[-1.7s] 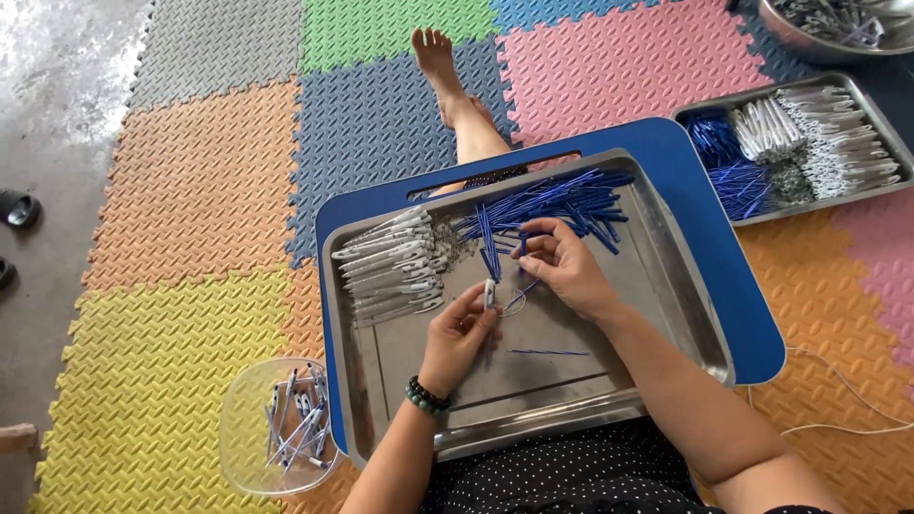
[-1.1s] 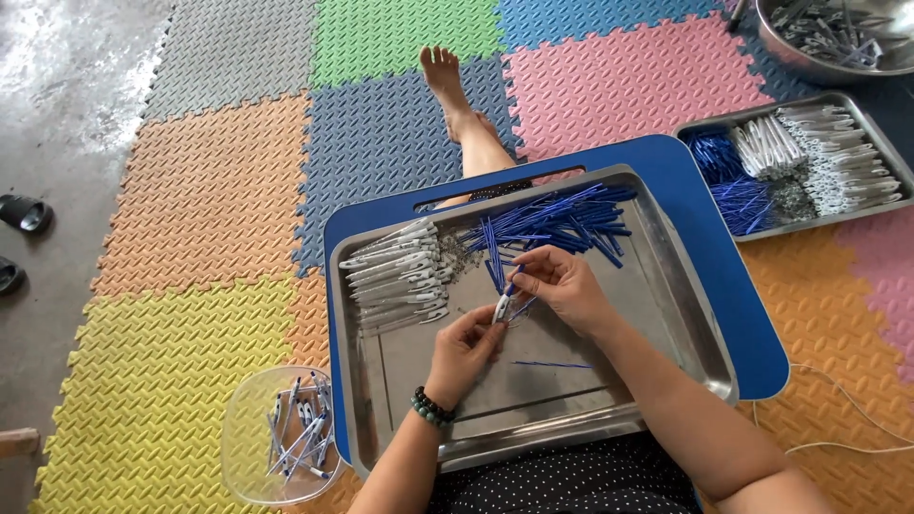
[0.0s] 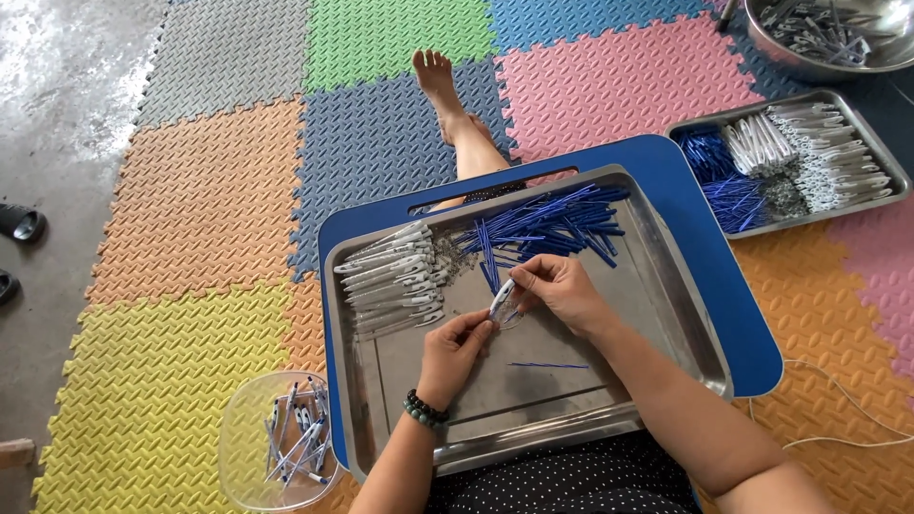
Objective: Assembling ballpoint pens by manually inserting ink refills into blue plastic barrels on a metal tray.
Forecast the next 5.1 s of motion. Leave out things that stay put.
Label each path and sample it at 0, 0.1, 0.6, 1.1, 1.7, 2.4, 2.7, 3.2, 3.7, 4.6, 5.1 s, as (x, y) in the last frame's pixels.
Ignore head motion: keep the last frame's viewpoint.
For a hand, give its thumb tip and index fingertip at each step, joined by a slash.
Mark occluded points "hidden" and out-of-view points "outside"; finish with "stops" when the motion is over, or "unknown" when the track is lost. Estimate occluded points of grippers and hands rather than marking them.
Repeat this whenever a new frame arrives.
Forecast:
white pen barrel: (501, 298) (501, 298) (499, 297) (283, 328) hidden hidden hidden hidden hidden hidden hidden
white pen barrel: hidden hidden hidden hidden hidden hidden hidden (502, 289) (511, 303) (493, 295) (511, 306)
thin blue ink refill: (524, 310) (524, 310) (524, 310) (524, 310) (524, 310) (524, 310) (524, 310) (524, 310) hidden hidden (537, 283)
left hand: (486, 325)/(490, 313) (483, 325)/(489, 314) (481, 321)/(489, 312) (291, 357)/(286, 344) (356, 314)/(361, 305) (399, 261)/(397, 257) (411, 242)/(411, 241) (496, 306)/(505, 292) (497, 315)/(509, 303) (481, 305)/(495, 293) (496, 316)/(508, 307)
right hand: (516, 271)/(511, 275) (517, 275)/(509, 275) (514, 275)/(506, 274) (511, 283)/(501, 278) (479, 319)/(479, 313) (538, 289)/(528, 279) (539, 289)/(531, 280) (534, 274)/(537, 260) (524, 288)/(522, 278) (551, 260)/(539, 260) (550, 266)/(539, 266)

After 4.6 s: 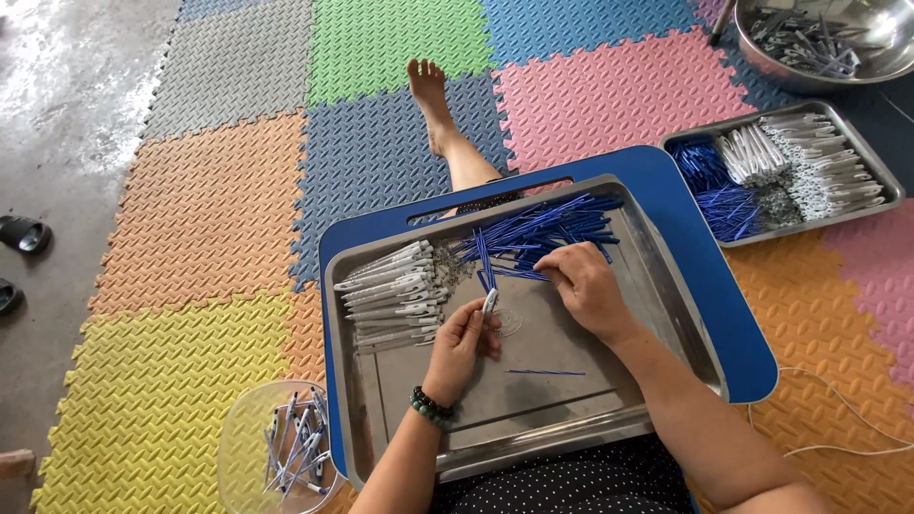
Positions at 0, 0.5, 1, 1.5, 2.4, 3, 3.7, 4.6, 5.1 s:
white pen barrel: (488, 303) (506, 314) (492, 307) (490, 302) (490, 305) (505, 313) (511, 313) (519, 306) (519, 310)
thin blue ink refill: hidden hidden hidden hidden (507, 323) (543, 325) stops
left hand: (476, 312)/(490, 301) (491, 324)/(503, 314) (480, 318)/(495, 304) (486, 322)/(492, 299) (484, 323)/(492, 299) (496, 328)/(504, 307) (498, 331)/(506, 317) (502, 334)/(509, 323) (501, 336)/(510, 324)
right hand: (545, 267)/(533, 268) (544, 273)/(532, 273) (556, 260)/(543, 243) (600, 254)/(600, 250) (547, 352)/(534, 343) (534, 299)/(530, 293) (534, 276)/(526, 274) (535, 275)/(531, 288) (529, 283)/(530, 300)

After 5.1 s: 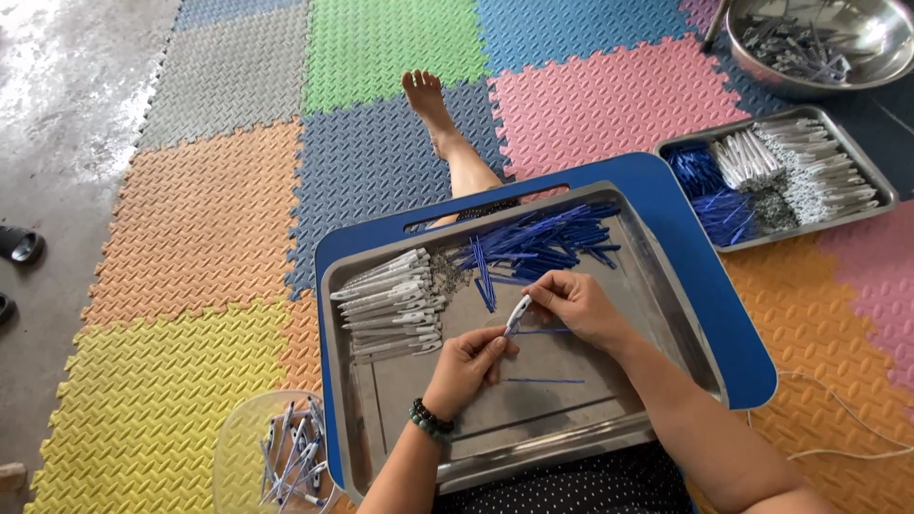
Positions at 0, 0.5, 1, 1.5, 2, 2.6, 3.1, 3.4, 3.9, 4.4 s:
thin blue ink refill: (543, 331) (543, 331) (543, 331) (543, 331) (543, 331) (543, 331) (543, 331) (543, 331) (528, 325) (518, 303)
left hand: (499, 341)/(508, 328) (502, 342)/(508, 330) (504, 345)/(509, 332) (393, 335)/(386, 311) (258, 428)/(243, 412) (401, 317)/(402, 312) (485, 334)/(490, 318) (484, 333)/(490, 318) (474, 330)/(476, 312) (479, 334)/(482, 317)
right hand: (527, 288)/(527, 304) (532, 283)/(538, 309) (532, 281)/(544, 315) (532, 281)/(534, 302) (472, 299)/(469, 294) (490, 285)/(489, 273) (504, 290)/(510, 281) (498, 306)/(502, 297) (556, 327)/(558, 323) (552, 308)/(540, 302)

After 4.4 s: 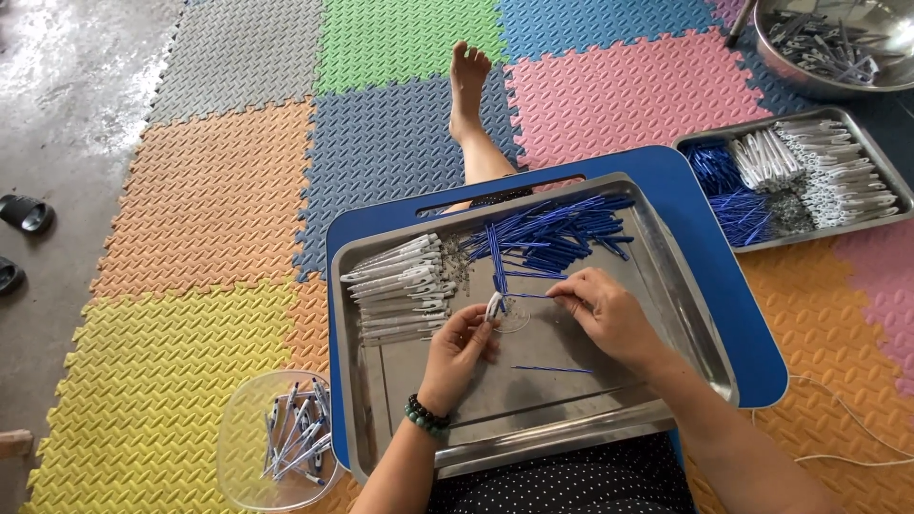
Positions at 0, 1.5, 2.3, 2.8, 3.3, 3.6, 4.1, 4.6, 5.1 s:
white pen barrel: (493, 307) (492, 308) (503, 310) (505, 308) (506, 311) (505, 310) (507, 314) (491, 306) (261, 388)
left hand: (487, 324)/(491, 307) (489, 330)/(492, 310) (491, 330)/(496, 319) (492, 328)/(497, 319) (491, 330)/(498, 322) (493, 330)/(498, 320) (494, 332)/(500, 323) (477, 328)/(484, 315) (256, 406)/(254, 406)
right hand: (562, 301)/(550, 295) (516, 297)/(513, 256) (525, 275)/(529, 267) (525, 283)/(522, 280) (520, 292)/(519, 296) (520, 290)/(521, 303) (517, 285)/(529, 310) (524, 276)/(525, 294) (564, 316)/(562, 314)

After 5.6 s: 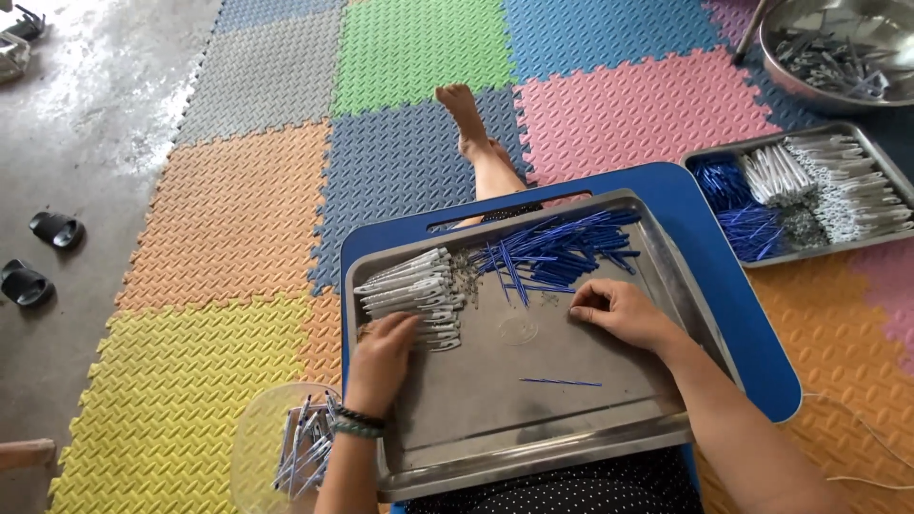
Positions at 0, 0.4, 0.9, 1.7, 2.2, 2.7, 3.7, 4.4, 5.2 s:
white pen barrel: hidden hidden hidden (507, 326) (507, 327) (490, 319) (525, 348) (518, 338) (478, 313)
thin blue ink refill: (561, 381) (561, 381) (561, 381) (561, 381) (561, 381) (552, 357) (543, 324) (529, 309) hidden
left hand: (411, 334)/(420, 320) (416, 331)/(420, 317) (421, 340)/(416, 332) (509, 351)/(509, 318) (510, 352)/(511, 320) (495, 342)/(491, 310) (521, 372)/(530, 344) (512, 362)/(520, 336) (487, 338)/(463, 292)
right hand: (568, 316)/(571, 312) (570, 307)/(564, 298) (566, 308)/(562, 301) (528, 298)/(529, 285) (521, 317)/(511, 310) (574, 362)/(578, 361) (566, 306)/(549, 298) (539, 294)/(536, 286) (576, 278)/(579, 267)

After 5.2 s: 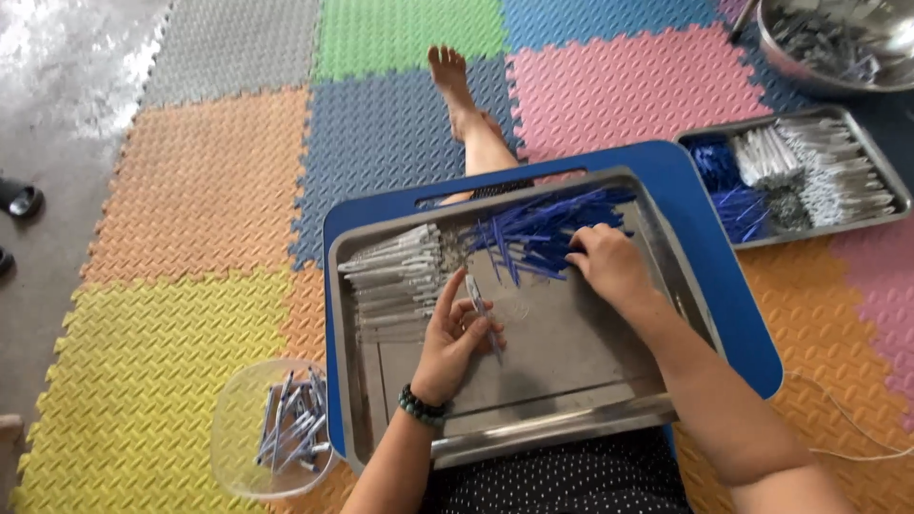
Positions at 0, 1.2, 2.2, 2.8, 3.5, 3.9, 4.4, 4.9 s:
white pen barrel: (474, 294) (510, 305) (515, 307) (517, 301) (518, 300) hidden hidden hidden
left hand: (484, 319)/(459, 272) (495, 325)/(505, 305) (501, 332)/(507, 316) (495, 328)/(501, 317) (497, 323)/(505, 316) (322, 331)/(311, 314) (253, 394)/(239, 383) (412, 345)/(413, 324)
right hand: (572, 260)/(576, 248) (541, 278)/(533, 260) (538, 277)/(533, 272) (539, 273)/(532, 278) (542, 272)/(529, 277) (552, 283)/(546, 273) (547, 286)/(542, 282) (552, 283)/(551, 277)

